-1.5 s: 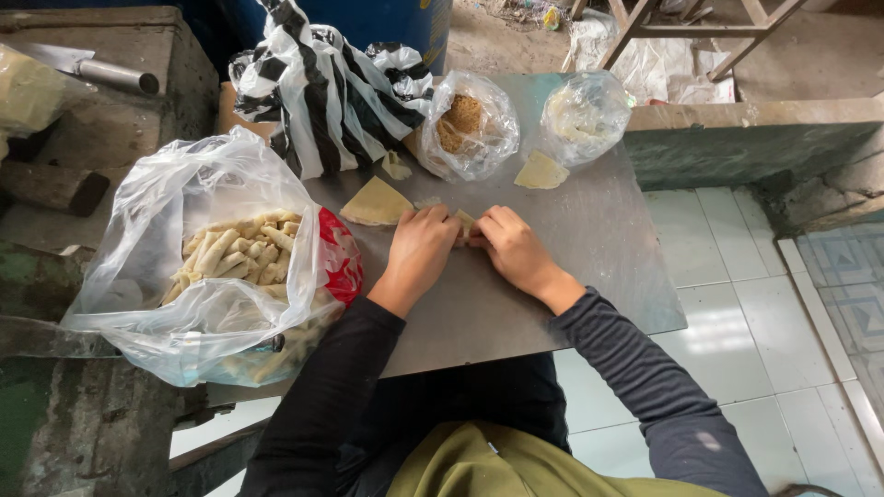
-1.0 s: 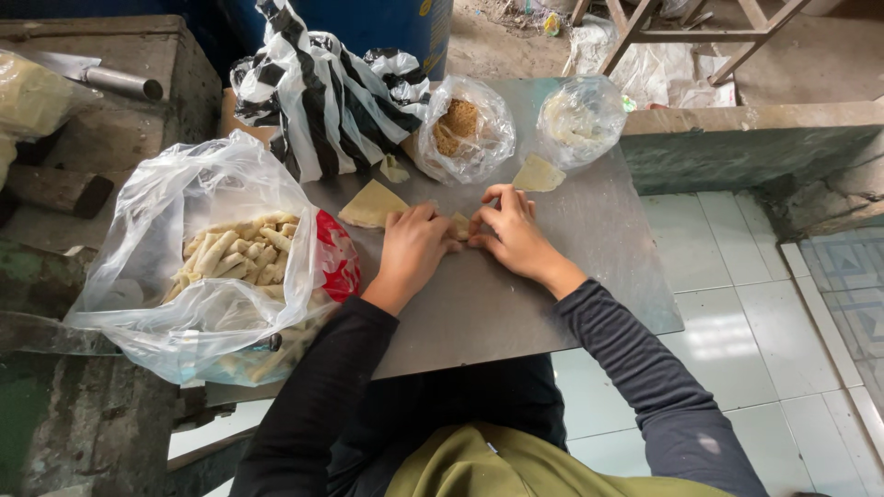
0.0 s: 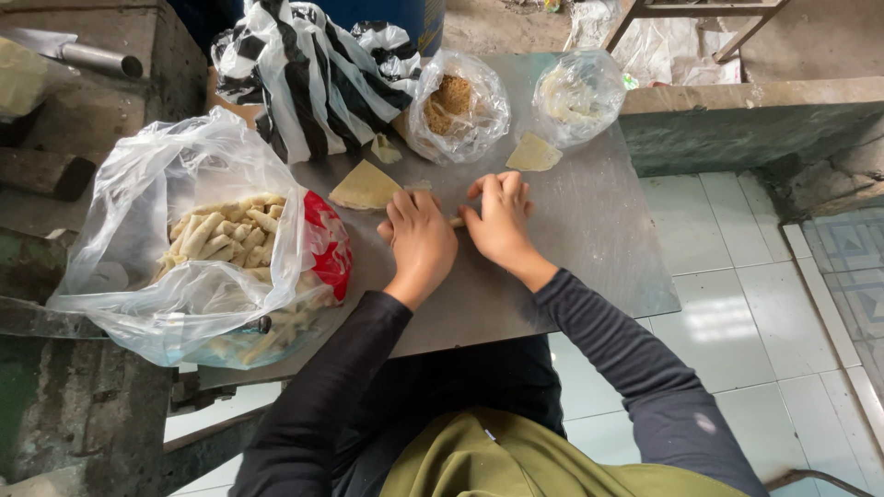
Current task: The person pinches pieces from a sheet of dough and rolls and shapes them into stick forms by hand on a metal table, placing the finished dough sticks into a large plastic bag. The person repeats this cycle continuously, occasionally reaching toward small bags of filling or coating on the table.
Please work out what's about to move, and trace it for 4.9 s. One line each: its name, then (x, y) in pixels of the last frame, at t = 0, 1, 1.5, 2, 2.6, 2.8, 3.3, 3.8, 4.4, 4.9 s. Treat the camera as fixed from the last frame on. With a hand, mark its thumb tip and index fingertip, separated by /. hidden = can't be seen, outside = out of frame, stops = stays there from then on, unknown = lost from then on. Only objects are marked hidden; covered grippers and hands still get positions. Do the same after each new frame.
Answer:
thin dough wrapper (rolled into a stick): (454, 222) (272, 191) hidden hidden hidden hidden hidden hidden hidden hidden
thin dough wrapper (rolled into a stick): (533, 155) (527, 143) (462, 226) (468, 224) (460, 228) (455, 231) stops
small clear plastic spoon: (451, 116) (451, 116) (451, 116) (460, 100) (490, 149) (476, 211) (474, 236) (497, 186) (444, 111) (444, 111)
left hand: (439, 221)/(433, 208) (264, 201)/(247, 211) (245, 231)/(190, 208) (446, 231)/(434, 226) (433, 233)/(425, 210) (430, 238)/(416, 210) (432, 236)/(418, 208) (428, 234)/(428, 211) (446, 238)/(436, 218) (448, 238)/(439, 229)
right hand: (462, 210)/(474, 199) (533, 139)/(532, 138) (472, 191)/(474, 180) (479, 81)/(472, 93) (547, 128)/(531, 140) (522, 189)/(507, 198) (510, 238)/(499, 233) (550, 188)/(532, 184) (481, 225)/(484, 212) (466, 237)/(467, 220)

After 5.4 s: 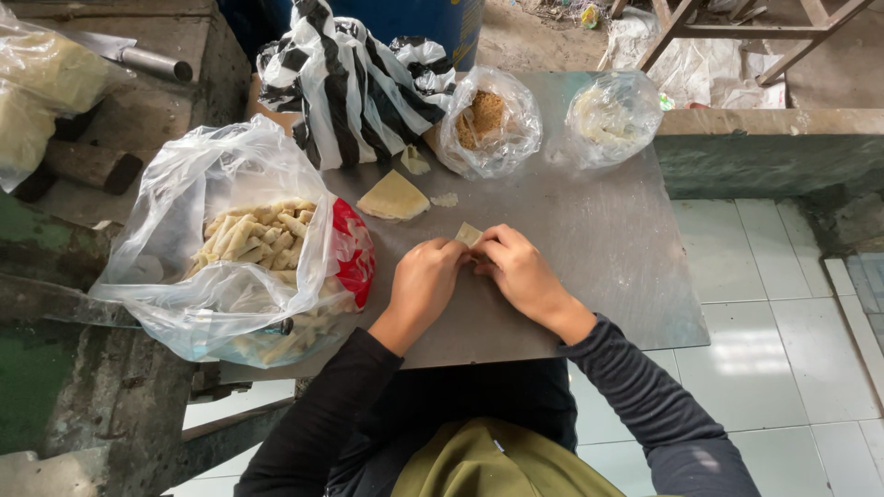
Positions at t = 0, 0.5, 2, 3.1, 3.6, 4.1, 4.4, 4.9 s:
thin dough wrapper (rolled into a stick): (468, 240) (468, 241) (464, 218) hidden (232, 194) stops
thin dough wrapper (rolled into a stick): hidden hidden hidden hidden hidden (371, 186) (384, 186) (392, 185)
left hand: (462, 258)/(462, 255) (459, 249)/(456, 246) (448, 214)/(438, 209) (251, 191)/(231, 176) (389, 223)/(392, 187) (383, 235)/(370, 203) (380, 227)/(363, 187) (379, 233)/(366, 192)
right hand: (480, 265)/(475, 253) (480, 241)/(476, 238) (470, 211)/(476, 204) (384, 208)/(383, 187) (399, 161)/(403, 156) (380, 197)/(382, 183) (387, 182)/(384, 176) (389, 173)/(391, 171)

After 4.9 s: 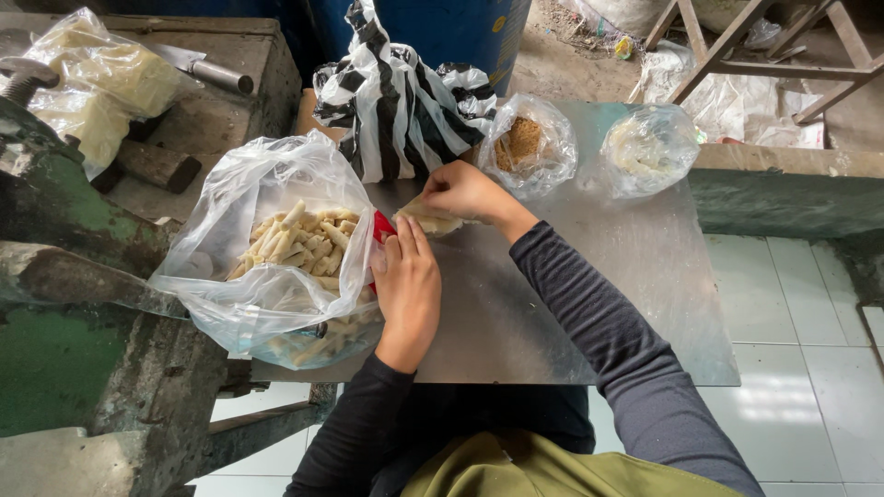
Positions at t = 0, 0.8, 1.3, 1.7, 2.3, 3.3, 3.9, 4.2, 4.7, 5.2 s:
thin dough wrapper (rolled into a stick): (431, 213) (613, 181) (571, 229) stops
small clear plastic spoon: (508, 156) (508, 156) (508, 156) (508, 156) (508, 156) (508, 156) (508, 156) (508, 156) (523, 147) (537, 140)
left hand: (415, 258)/(406, 219) (472, 249)/(478, 229) (541, 241)/(542, 230) (531, 255)/(544, 238) (526, 259)/(543, 243) (534, 269)/(551, 238) (536, 268)/(553, 239) (535, 269)/(551, 239) (542, 245)/(530, 236) (554, 237)/(552, 229)
right hand: (429, 202)/(430, 200) (608, 175)/(603, 169) (655, 209)/(636, 189) (695, 199)/(662, 174) (690, 190)/(657, 174) (586, 239)/(559, 217) (575, 245)/(553, 212) (593, 239)/(562, 215) (517, 185)/(519, 162) (519, 124)/(520, 123)

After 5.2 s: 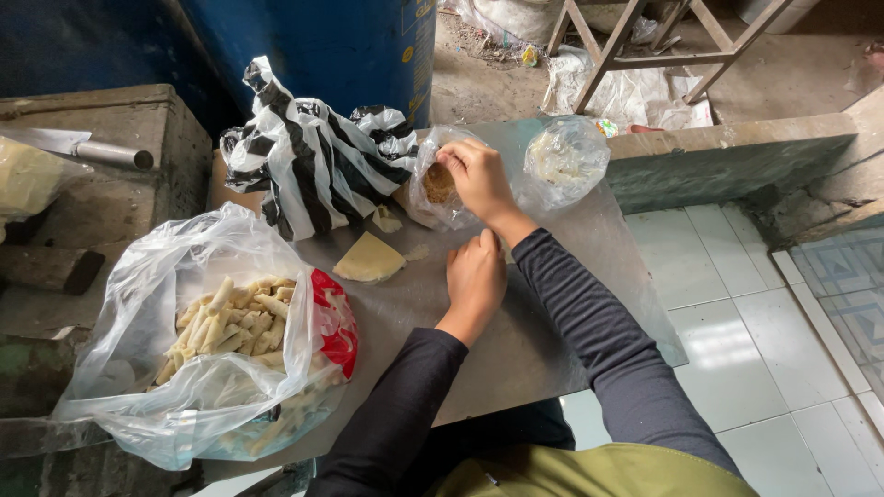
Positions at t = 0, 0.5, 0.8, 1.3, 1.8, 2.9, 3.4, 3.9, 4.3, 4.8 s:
thin dough wrapper (rolled into a stick): (507, 248) (507, 248) (510, 243) (510, 244) (513, 243) (504, 236) (506, 235) (501, 240) (499, 233) (496, 227)
small clear plastic spoon: (462, 166) (472, 158) (514, 206) (523, 242) (533, 185) (444, 178) stops
left hand: (497, 252)/(493, 246) (488, 244)/(484, 230) (488, 246)/(479, 233) (483, 243)/(478, 230) (488, 246)/(486, 231) (501, 256)/(504, 250) (500, 244)/(498, 241) (498, 243)/(489, 241) (496, 231)/(484, 231) (488, 226)/(482, 223)
right hand: (442, 155)/(442, 153) (495, 135)/(486, 145) (556, 188)/(547, 195) (557, 236)/(547, 237) (586, 183)/(567, 180) (514, 251)/(512, 235) (514, 240)/(507, 237) (508, 236)/(510, 227) (503, 230)/(510, 221) (499, 220)/(502, 213)

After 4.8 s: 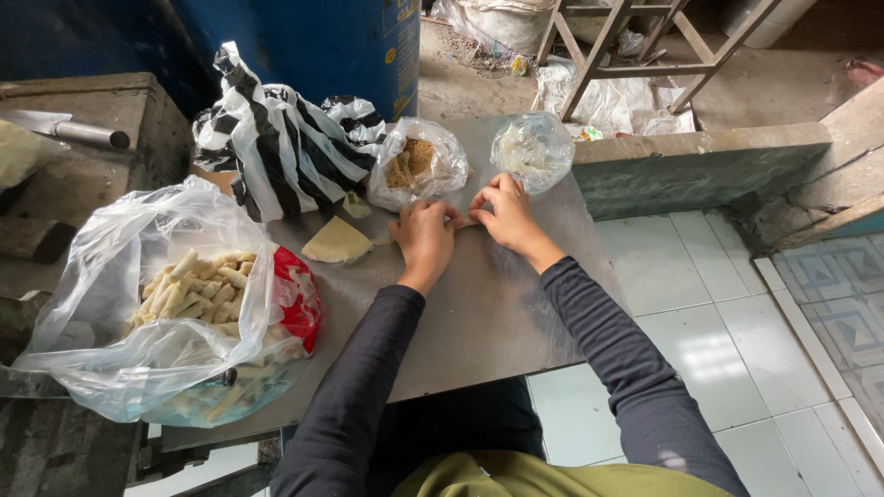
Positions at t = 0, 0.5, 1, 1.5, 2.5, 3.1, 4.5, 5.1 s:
thin dough wrapper (rolled into a stick): (464, 221) (462, 207) (457, 199) (339, 246) hidden hidden hidden hidden
thin dough wrapper: hidden hidden hidden hidden (327, 238) (337, 211) (475, 209) (476, 218)
left hand: (457, 220)/(452, 218) (449, 198)/(440, 199) (453, 203)/(451, 199) (312, 274)/(316, 266) (353, 292)/(347, 254) (368, 249)/(347, 231) (478, 229)/(475, 222) (461, 213)/(469, 219)
right hand: (469, 216)/(474, 210) (463, 200)/(467, 191) (490, 206)/(464, 198) (395, 212)/(388, 199) (347, 226)/(347, 227) (351, 201)/(346, 202) (498, 210)/(480, 209) (488, 203)/(482, 207)

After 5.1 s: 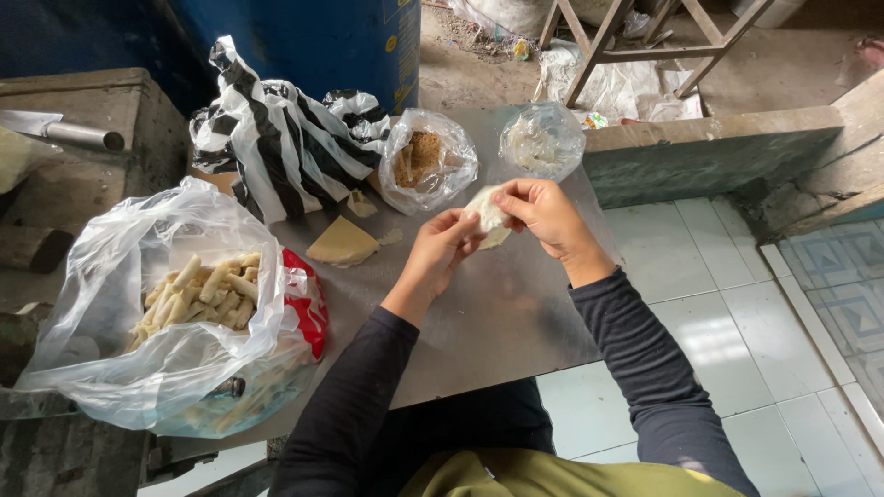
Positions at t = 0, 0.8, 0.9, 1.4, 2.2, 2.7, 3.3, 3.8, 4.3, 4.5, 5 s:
thin dough wrapper: (488, 215) (481, 232) (486, 232) (484, 232) (484, 232) (486, 232) (486, 233) (486, 234) (480, 242) (480, 242) (485, 234)
small clear plastic spoon: (407, 164) (407, 164) (407, 164) (407, 164) (407, 164) (407, 164) (407, 164) (407, 164) (413, 155) (415, 151) (420, 143)
left hand: (470, 208)/(479, 214) (467, 240)/(456, 234) (467, 241)/(455, 239) (468, 242)/(457, 239) (540, 204)/(541, 185) (480, 283)/(476, 243) (489, 287)/(477, 248) (487, 286)/(476, 247) (472, 263)/(460, 256) (472, 256)/(465, 248) (471, 244)/(463, 236)
right hand: (498, 197)/(492, 201) (495, 222)/(505, 221) (516, 204)/(522, 203) (577, 167)/(570, 153) (575, 178)/(561, 166) (529, 233)/(499, 208) (515, 226)/(486, 211) (502, 215)/(484, 204) (419, 186)/(391, 146) (407, 172)/(390, 133) (426, 127)/(417, 97)

